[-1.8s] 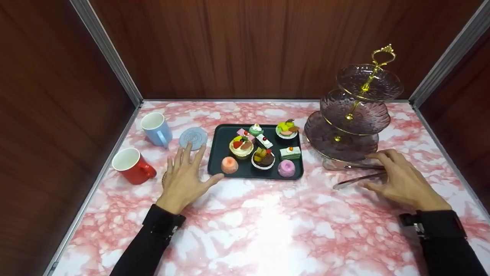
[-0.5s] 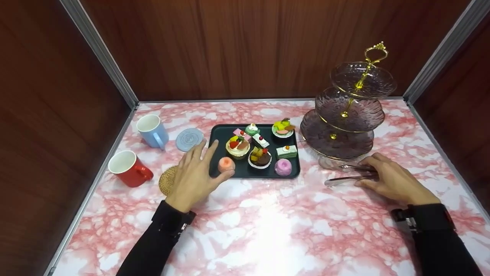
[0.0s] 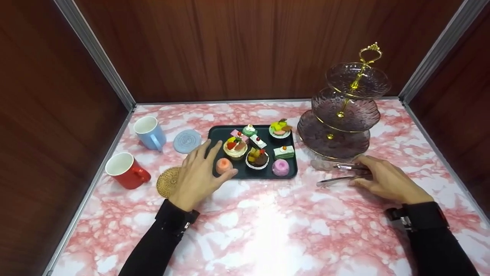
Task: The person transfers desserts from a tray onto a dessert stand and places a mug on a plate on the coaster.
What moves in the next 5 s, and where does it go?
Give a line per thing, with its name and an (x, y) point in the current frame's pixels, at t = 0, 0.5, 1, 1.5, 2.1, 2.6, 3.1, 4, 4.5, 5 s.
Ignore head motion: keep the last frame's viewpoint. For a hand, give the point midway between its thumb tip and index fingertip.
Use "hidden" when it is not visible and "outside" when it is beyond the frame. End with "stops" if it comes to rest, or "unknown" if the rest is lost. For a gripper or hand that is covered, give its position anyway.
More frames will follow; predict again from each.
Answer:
metal serving tongs: (345, 172) (338, 167) (325, 158) (311, 152) (297, 152) (294, 153) (290, 157) (286, 157) (282, 159) (281, 161)
left hand: (231, 154) (239, 153) (246, 150) (250, 150) (244, 147) (234, 143) (225, 141) (212, 147) (210, 152) (210, 152)
right hand: (355, 171) (352, 168) (339, 159) (324, 154) (311, 153) (309, 154) (307, 157) (303, 157) (300, 159) (298, 161)

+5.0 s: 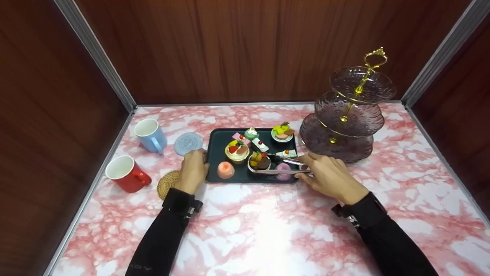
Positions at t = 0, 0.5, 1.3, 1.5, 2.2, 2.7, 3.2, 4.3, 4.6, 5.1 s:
metal serving tongs: (284, 166) (284, 166) (286, 166) (286, 166) (289, 166) (294, 161) (306, 155) (332, 145) (334, 144) (332, 140)
chocolate fruit cupcake: (259, 162) (259, 162) (257, 162) (257, 162) (259, 161) (264, 155) (276, 144) (309, 128) (312, 125) (314, 124)
right hand: (301, 166) (298, 166) (300, 166) (300, 166) (303, 167) (309, 164) (319, 158) (344, 150) stops

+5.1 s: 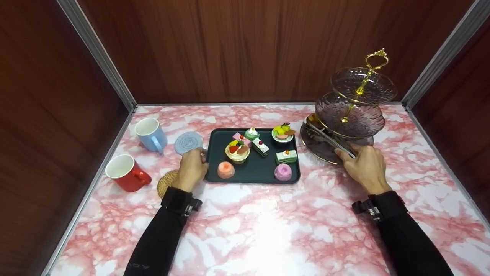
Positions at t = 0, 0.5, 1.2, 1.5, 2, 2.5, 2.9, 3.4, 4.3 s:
metal serving tongs: (332, 140) (332, 139) (331, 138) (333, 140) (338, 144) (340, 149) (332, 150) (323, 150) (287, 156)
right hand: (346, 152) (346, 151) (344, 149) (345, 147) (352, 150) (352, 155) (348, 158) (340, 160) (300, 159)

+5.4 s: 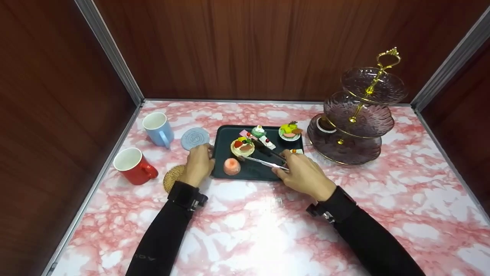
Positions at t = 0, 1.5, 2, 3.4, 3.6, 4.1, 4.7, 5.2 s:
metal serving tongs: (266, 157) (269, 155) (277, 155) (319, 151) (325, 151) (339, 153) (352, 155) (364, 157)
cream cupcake with strawberry: (243, 148) (245, 146) (254, 143) (293, 135) (300, 135) (316, 135) (328, 138) (339, 141)
right hand: (282, 164) (279, 161) (288, 163) (328, 156) (334, 156) (349, 158) (362, 160) (370, 163)

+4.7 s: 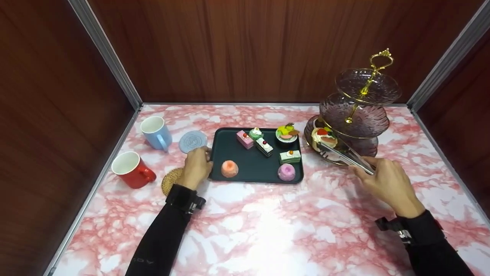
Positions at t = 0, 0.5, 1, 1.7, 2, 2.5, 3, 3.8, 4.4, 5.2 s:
metal serving tongs: (348, 156) (360, 157) (372, 159) (380, 154) (380, 151) (378, 147) (378, 148) (382, 152) (376, 157) (355, 157)
cream cupcake with strawberry: (324, 139) (335, 142) (349, 143) (361, 140) (363, 137) (363, 133) stops
right hand: (358, 161) (366, 163) (381, 164) (390, 161) (386, 159) (381, 156) (379, 156) (387, 163) (383, 167) (368, 169)

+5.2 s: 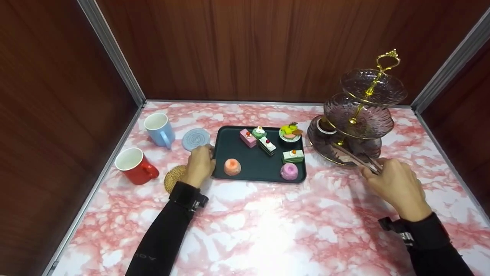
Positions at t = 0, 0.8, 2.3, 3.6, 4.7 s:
metal serving tongs: (358, 157) (333, 150) (308, 139) (308, 141) (317, 141)
right hand: (372, 170) (343, 158) (319, 148) (317, 152) (325, 145)

